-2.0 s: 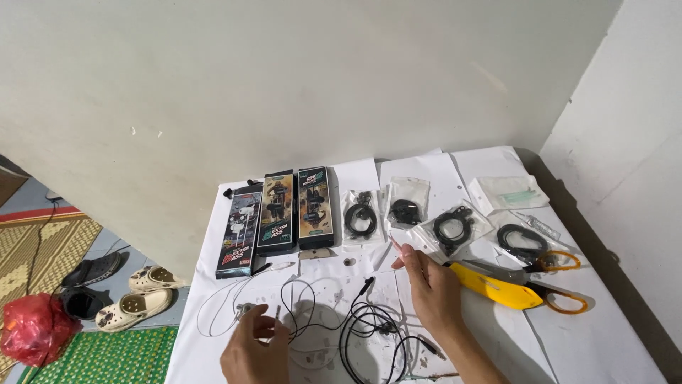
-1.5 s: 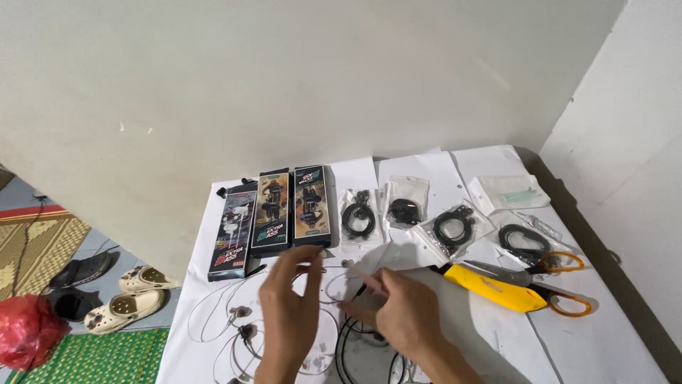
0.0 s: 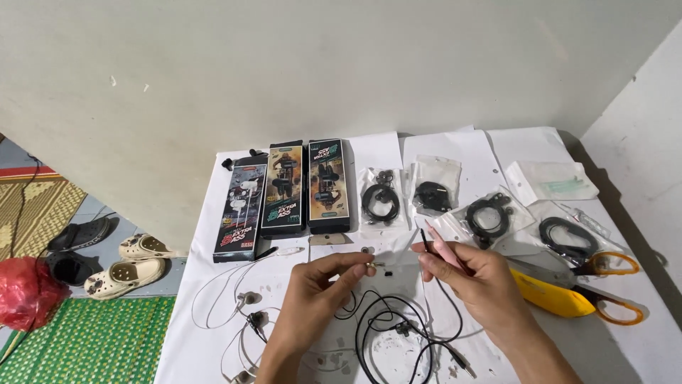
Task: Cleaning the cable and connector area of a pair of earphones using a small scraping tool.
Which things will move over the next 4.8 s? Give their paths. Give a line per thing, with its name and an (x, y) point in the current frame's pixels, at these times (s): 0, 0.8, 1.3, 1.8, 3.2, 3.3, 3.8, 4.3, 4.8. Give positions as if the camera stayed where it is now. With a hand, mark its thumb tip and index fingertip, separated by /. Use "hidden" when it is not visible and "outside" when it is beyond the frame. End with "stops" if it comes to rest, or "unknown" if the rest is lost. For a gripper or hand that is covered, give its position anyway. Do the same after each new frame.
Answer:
pink scraping tool: (443, 249) (427, 273) (425, 271) (425, 274) (424, 275) (424, 275) (431, 272) (425, 275) (433, 273)
left hand: (364, 271)/(373, 258) (381, 281)/(380, 278) (383, 285)/(381, 284) (384, 289)/(382, 286) (385, 277)/(391, 286) (386, 276)/(389, 284) (360, 261)/(390, 272) (391, 285)/(394, 282) (390, 286)/(398, 272)
right hand: (429, 265)/(422, 260) (409, 286)/(404, 289) (409, 287)/(405, 281) (406, 287)/(401, 283) (406, 288)/(404, 278) (405, 287)/(404, 279) (410, 285)/(407, 272) (407, 292)/(402, 275) (412, 285)/(408, 268)

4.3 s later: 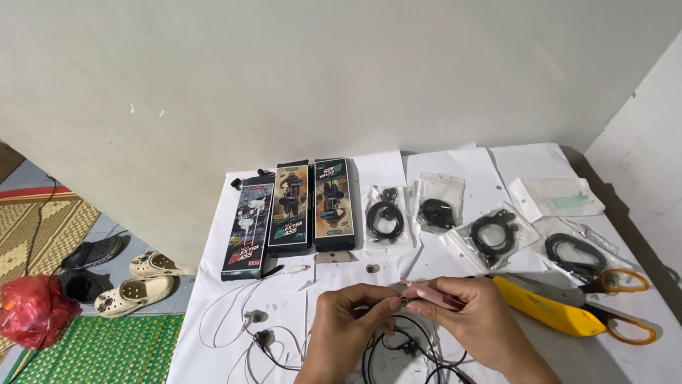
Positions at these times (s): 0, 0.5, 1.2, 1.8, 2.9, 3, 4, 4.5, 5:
left hand: (398, 305)/(401, 302) (396, 307)/(404, 292) (393, 301)/(397, 291) (391, 298)/(392, 291) (392, 306)/(393, 302) (391, 305)/(391, 297) (389, 293)/(386, 290) (386, 296)/(383, 295) (388, 302)/(386, 303)
right hand: (414, 311)/(409, 294) (419, 305)/(414, 287) (417, 304)/(413, 289) (415, 299)/(412, 283) (410, 307)/(404, 284) (408, 308)/(404, 287) (413, 295)/(411, 292) (411, 303)/(406, 288) (409, 309)/(409, 298)

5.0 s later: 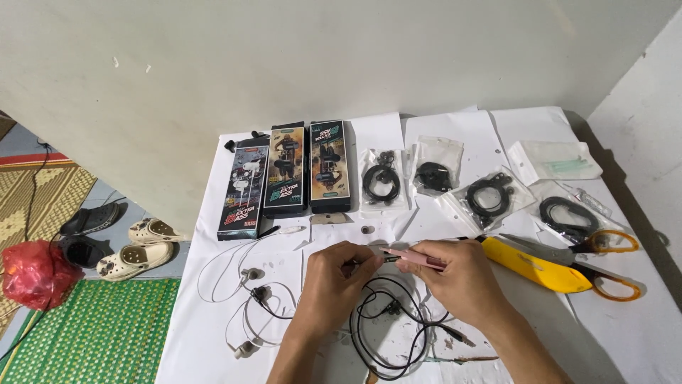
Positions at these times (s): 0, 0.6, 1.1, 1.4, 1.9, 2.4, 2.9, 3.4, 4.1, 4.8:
pink scraping tool: (416, 257) (415, 255) (414, 245) (418, 246) (413, 243) (412, 245) (417, 245) (417, 245) (426, 236) (429, 234)
left hand: (380, 262)/(379, 264) (377, 258)/(378, 256) (380, 252)/(386, 252) (386, 253)/(395, 256) (385, 248)/(378, 250) (384, 249)/(376, 253) (386, 252)/(377, 250) (392, 252)/(395, 258) (389, 251)/(392, 247) (392, 250)/(397, 245)
right hand: (401, 270)/(401, 260) (405, 265)/(410, 275) (411, 257)/(410, 264) (417, 260)/(407, 263) (408, 255)/(408, 263) (402, 254)/(406, 261) (402, 254)/(405, 261) (411, 256)/(407, 269) (405, 246)/(404, 255) (405, 243)/(407, 257)

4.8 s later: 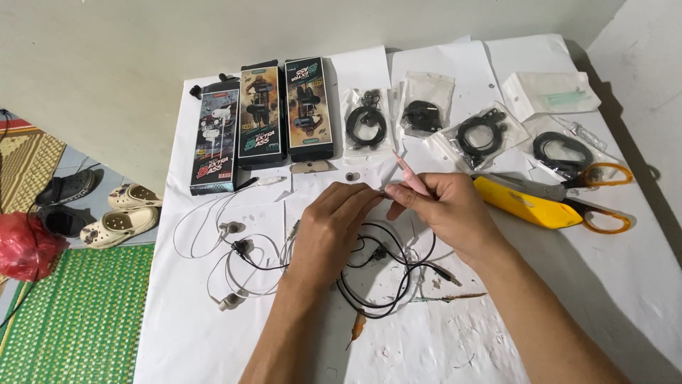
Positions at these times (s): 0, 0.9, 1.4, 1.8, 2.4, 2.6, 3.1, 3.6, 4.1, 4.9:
pink scraping tool: (413, 180) (413, 180) (411, 179) (404, 181) (409, 179) (405, 184) (408, 180) (394, 161) (382, 181) (374, 169)
left hand: (375, 198)/(379, 193) (380, 195)/(386, 193) (379, 195)/(377, 199) (374, 195)/(373, 200) (375, 189)/(379, 198) (370, 188)/(375, 199) (371, 185)/(376, 191) (347, 172)/(351, 174) (349, 171)/(356, 174) (370, 180)/(377, 176)
right hand: (388, 191)/(391, 206) (390, 192)/(390, 203) (387, 184)/(390, 206) (378, 187)/(378, 204) (379, 188)/(376, 189) (379, 190)/(374, 192) (382, 188)/(380, 190) (397, 175)/(387, 149) (383, 183)/(376, 175) (381, 183)/(369, 169)

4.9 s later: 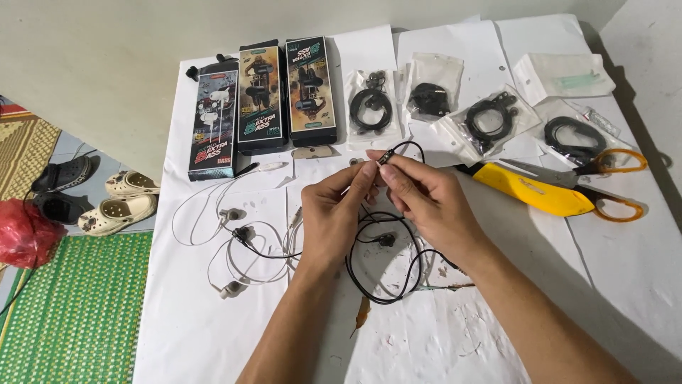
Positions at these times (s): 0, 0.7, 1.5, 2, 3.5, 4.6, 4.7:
pink scraping tool: (375, 155) (373, 153) (374, 170) (375, 175) (418, 193) (489, 194) (484, 161)
left hand: (371, 166)/(379, 162) (371, 170)/(376, 155) (381, 192)/(379, 181) (381, 191)/(379, 182) (374, 182)/(376, 163) (369, 179)/(373, 170) (373, 183)/(377, 171)
right hand: (383, 169)/(370, 155) (384, 171)/(374, 156) (382, 184)/(370, 178) (383, 186)/(372, 181) (402, 168)/(387, 176) (461, 159)/(441, 148) (451, 165)/(443, 139)

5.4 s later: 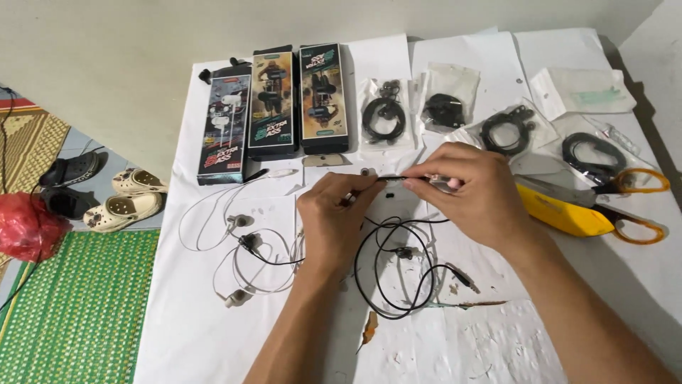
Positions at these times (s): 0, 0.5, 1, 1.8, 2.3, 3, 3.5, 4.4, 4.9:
left hand: (378, 188)/(373, 178) (380, 183)/(372, 187) (383, 180)/(378, 177) (386, 182)/(382, 183) (393, 184)/(395, 184) (399, 179)/(402, 184) (397, 181)/(399, 179) (399, 186)/(403, 182) (397, 186)/(399, 181)
right hand: (409, 187)/(406, 176) (409, 183)/(409, 181) (407, 186)/(409, 185) (415, 187)/(415, 184) (411, 183)/(410, 185) (414, 186)/(416, 189) (416, 180)/(414, 183) (424, 183)/(418, 191) (420, 183)/(417, 195)

